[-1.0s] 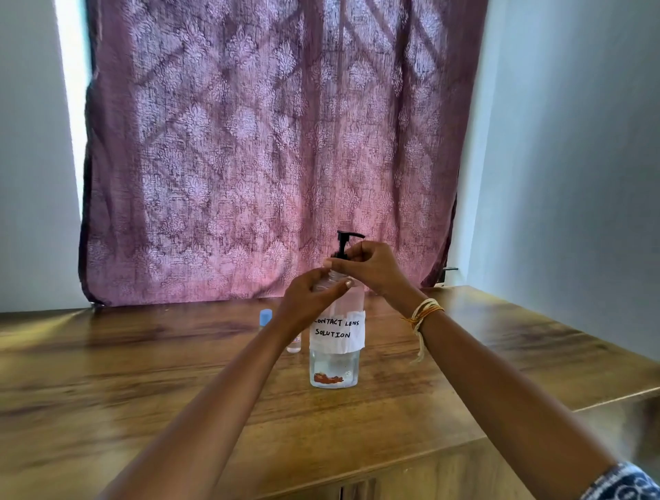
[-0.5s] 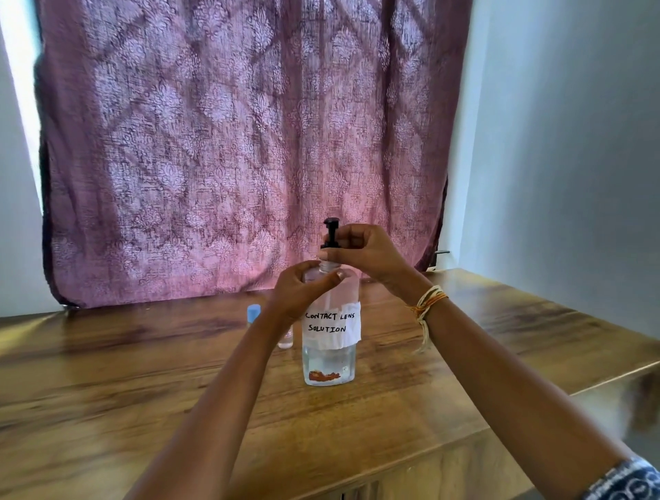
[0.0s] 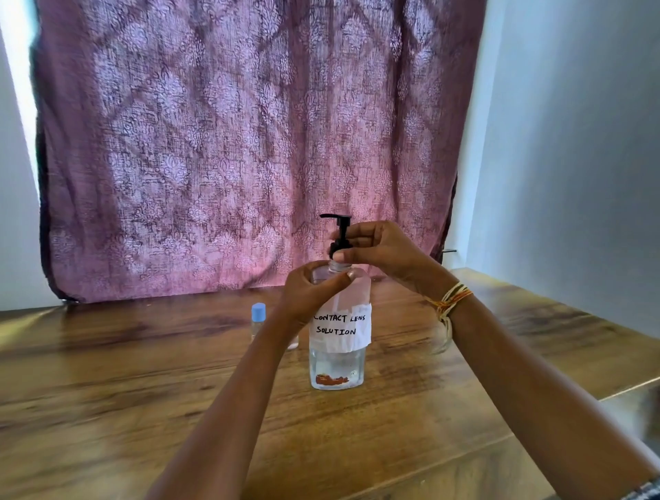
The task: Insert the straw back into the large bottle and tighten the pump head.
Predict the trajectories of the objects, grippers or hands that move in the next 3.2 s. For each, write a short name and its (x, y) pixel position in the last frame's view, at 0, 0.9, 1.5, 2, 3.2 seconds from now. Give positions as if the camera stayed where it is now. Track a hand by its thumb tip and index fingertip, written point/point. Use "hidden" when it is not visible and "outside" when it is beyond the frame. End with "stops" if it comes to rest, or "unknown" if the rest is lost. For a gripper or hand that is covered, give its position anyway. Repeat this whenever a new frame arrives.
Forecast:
left hand: (356, 276)/(348, 272) (354, 275)/(348, 273) (354, 277)/(347, 272) (353, 280)/(345, 274) (300, 361)/(300, 347)
right hand: (336, 261)/(332, 241) (335, 257)/(322, 243) (338, 256)/(320, 243) (328, 257)/(326, 243) (329, 376)/(346, 334)

